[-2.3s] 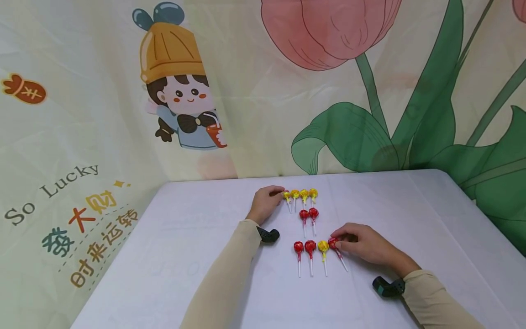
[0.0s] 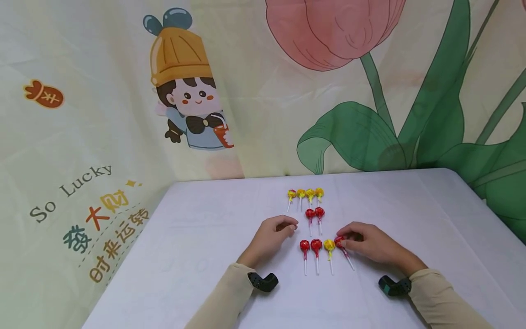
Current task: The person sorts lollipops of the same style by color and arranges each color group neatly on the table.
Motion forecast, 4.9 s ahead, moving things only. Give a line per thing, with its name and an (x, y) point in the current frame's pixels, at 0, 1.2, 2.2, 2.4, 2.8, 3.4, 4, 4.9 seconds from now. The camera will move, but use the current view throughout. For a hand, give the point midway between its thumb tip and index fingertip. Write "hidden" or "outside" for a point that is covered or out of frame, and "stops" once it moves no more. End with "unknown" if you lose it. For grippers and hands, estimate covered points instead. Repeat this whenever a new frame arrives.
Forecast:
red lollipop: (341, 245) (343, 243) (344, 239) (344, 238) (344, 236) (340, 227) (336, 217) (331, 210)
left hand: (282, 223) (291, 242) stops
right hand: (323, 237) (324, 236) (324, 232) (324, 232) (326, 230) (321, 221) (320, 211) (315, 204)

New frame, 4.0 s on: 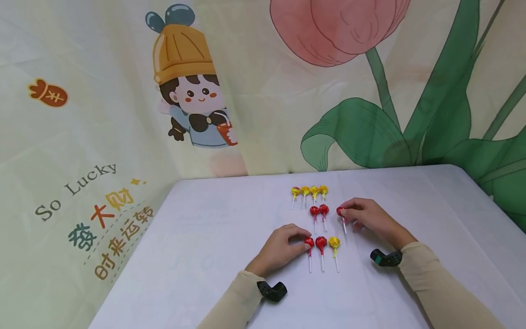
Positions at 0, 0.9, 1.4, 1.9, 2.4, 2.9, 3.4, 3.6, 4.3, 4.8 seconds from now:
red lollipop: (341, 215) (336, 207) (334, 207) (333, 208) stops

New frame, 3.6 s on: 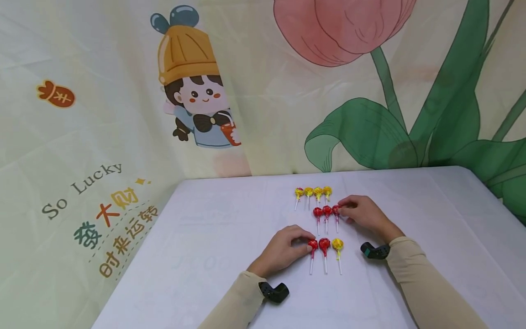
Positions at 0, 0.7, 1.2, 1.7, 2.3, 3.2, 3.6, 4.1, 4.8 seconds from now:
red lollipop: (313, 248) (314, 246) (311, 243) (308, 238) (306, 237) (306, 230) (304, 223) (303, 215) (303, 205)
left hand: (299, 241) (299, 240) (297, 237) (294, 233) (292, 231) (291, 224) (289, 216) (288, 209) (289, 199)
right hand: (323, 207) (325, 205) (327, 207) (329, 215) (329, 227) (322, 240) stops

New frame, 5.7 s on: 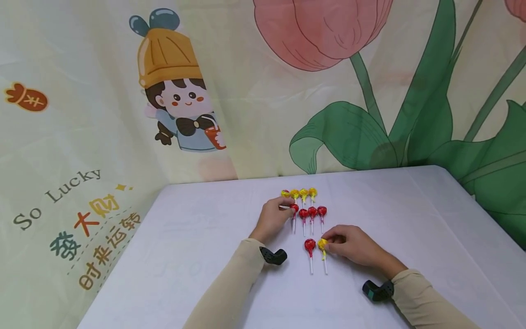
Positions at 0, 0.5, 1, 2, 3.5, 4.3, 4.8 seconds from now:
left hand: (281, 205) (281, 207) (281, 207) (280, 208) (278, 218) (287, 231) (292, 237)

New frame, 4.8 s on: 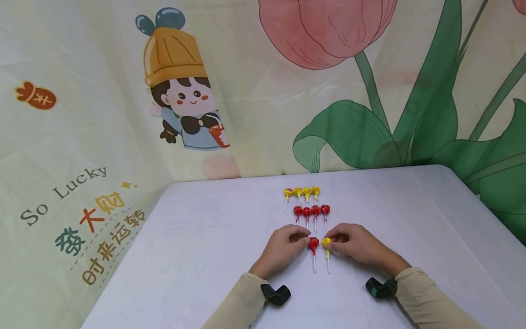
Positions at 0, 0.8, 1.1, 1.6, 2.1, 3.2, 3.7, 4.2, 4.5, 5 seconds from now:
yellow lollipop: (327, 245) (329, 242) (329, 241) (330, 240) (330, 236) (332, 225) (334, 211) (332, 199) (331, 193) (332, 186)
right hand: (310, 240) (313, 237) (312, 236) (313, 235) (314, 232) (316, 221) (319, 208) (316, 195) (316, 189) (318, 182)

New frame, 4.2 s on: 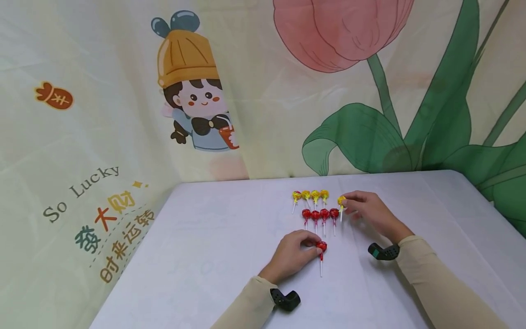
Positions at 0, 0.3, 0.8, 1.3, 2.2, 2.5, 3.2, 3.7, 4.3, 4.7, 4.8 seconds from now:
yellow lollipop: (342, 202) (341, 196) (341, 188) (337, 189) (334, 192) stops
right hand: (326, 198) (326, 192) (328, 184) (324, 184) (320, 189) (318, 190) (319, 191) (321, 190) stops

